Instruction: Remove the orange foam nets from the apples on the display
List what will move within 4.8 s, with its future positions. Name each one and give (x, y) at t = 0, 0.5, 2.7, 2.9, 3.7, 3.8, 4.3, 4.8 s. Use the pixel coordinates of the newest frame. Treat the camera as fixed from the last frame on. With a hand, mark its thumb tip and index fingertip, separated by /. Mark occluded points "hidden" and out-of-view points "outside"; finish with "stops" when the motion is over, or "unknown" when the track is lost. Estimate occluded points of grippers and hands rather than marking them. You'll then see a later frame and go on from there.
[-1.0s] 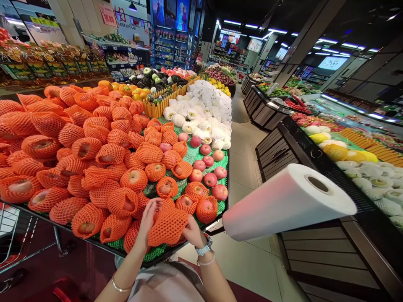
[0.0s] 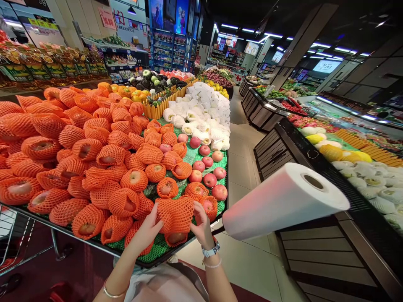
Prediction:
orange foam net: (175, 215) (175, 225) (134, 199) (148, 196) (165, 205) (162, 203) (149, 205) (153, 206)
red apple: (195, 143) (195, 143) (201, 135) (197, 143) (175, 201) (173, 199) (157, 198) (158, 198)
left hand: (163, 220)/(160, 204) (175, 228)/(174, 214) (128, 204)/(123, 194) (145, 203)/(139, 190) (169, 217)/(159, 191) (168, 214)/(157, 192) (156, 206)/(139, 197) (156, 208)/(141, 198)
right hand: (188, 222)/(188, 208) (171, 242)/(173, 210) (202, 132)/(206, 133) unknown

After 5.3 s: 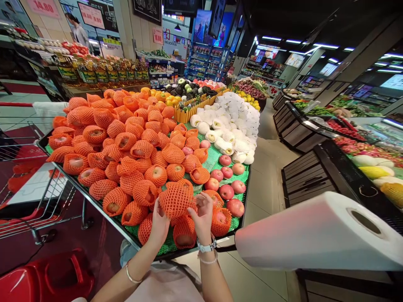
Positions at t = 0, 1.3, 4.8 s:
right hand: (190, 206)/(199, 196) (179, 220)/(182, 202) unknown

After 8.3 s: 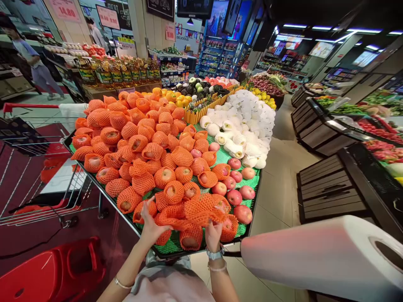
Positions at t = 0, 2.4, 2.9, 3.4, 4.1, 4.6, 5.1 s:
orange foam net: (171, 218) hidden hidden (161, 214) (160, 211) (159, 209) (164, 206)
red apple: (196, 154) (194, 153) (197, 170) (183, 194) (174, 198) (167, 202) (171, 202)
orange foam net: (203, 209) (168, 226) (168, 226) hidden hidden hidden hidden
orange foam net: (180, 222) hidden (168, 253) stops
right hand: (206, 217)/(211, 206) (189, 151)/(193, 149) (203, 164)/(194, 165) (184, 195)/(184, 185) unknown

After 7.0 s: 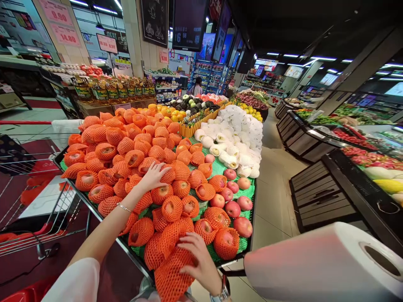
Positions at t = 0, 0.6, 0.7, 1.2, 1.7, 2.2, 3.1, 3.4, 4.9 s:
orange foam net: (175, 235) (190, 233) (196, 230) (204, 223) (189, 236) (196, 240) (195, 235) (193, 236) (176, 217)
orange foam net: (173, 273) (178, 227) (180, 226) (181, 231) (169, 250) stops
left hand: (167, 181)/(170, 167) (159, 185)/(161, 173) (162, 195)/(166, 185) (181, 223)/(184, 216) (183, 226)/(186, 215) (191, 242)/(187, 238) (187, 228)/(190, 219) (182, 223)/(182, 205) (177, 215)/(180, 217)
right hand: (180, 265)/(178, 245) (195, 237)/(193, 231) (200, 230)/(199, 224) (209, 225)/(206, 221) (196, 233)/(191, 235) (208, 231)/(204, 239) (208, 241)/(207, 241) (205, 244)/(202, 247) (200, 228)/(198, 219)

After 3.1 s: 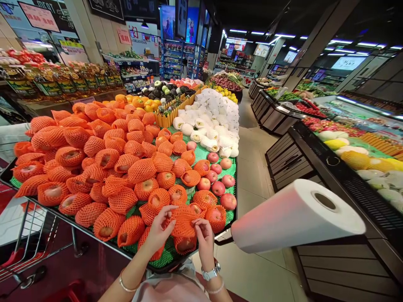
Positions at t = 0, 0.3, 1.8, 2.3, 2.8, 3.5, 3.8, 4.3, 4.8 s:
orange foam net: (184, 221) (182, 223) (162, 210) (160, 210) (164, 211) (177, 214) (171, 209) (181, 202) (199, 203)
red apple: (203, 185) (203, 185) (203, 185) (206, 184) (210, 184) (182, 211) (173, 208) (182, 202) (199, 201)
orange foam net: (151, 243) (151, 243) (151, 243) (151, 243) (151, 243) (151, 243) (151, 243) (151, 243) (155, 235)
left hand: (174, 217)/(177, 208) (169, 214)/(167, 197) (163, 208)/(166, 209) (159, 210)/(162, 202) (168, 219)/(169, 206) (173, 227)/(175, 210) (173, 217)/(165, 204) (176, 230)/(178, 220) (163, 238)/(162, 218)
right hand: (197, 223)/(196, 224) (195, 227)/(192, 230) (188, 214)/(186, 206) unknown

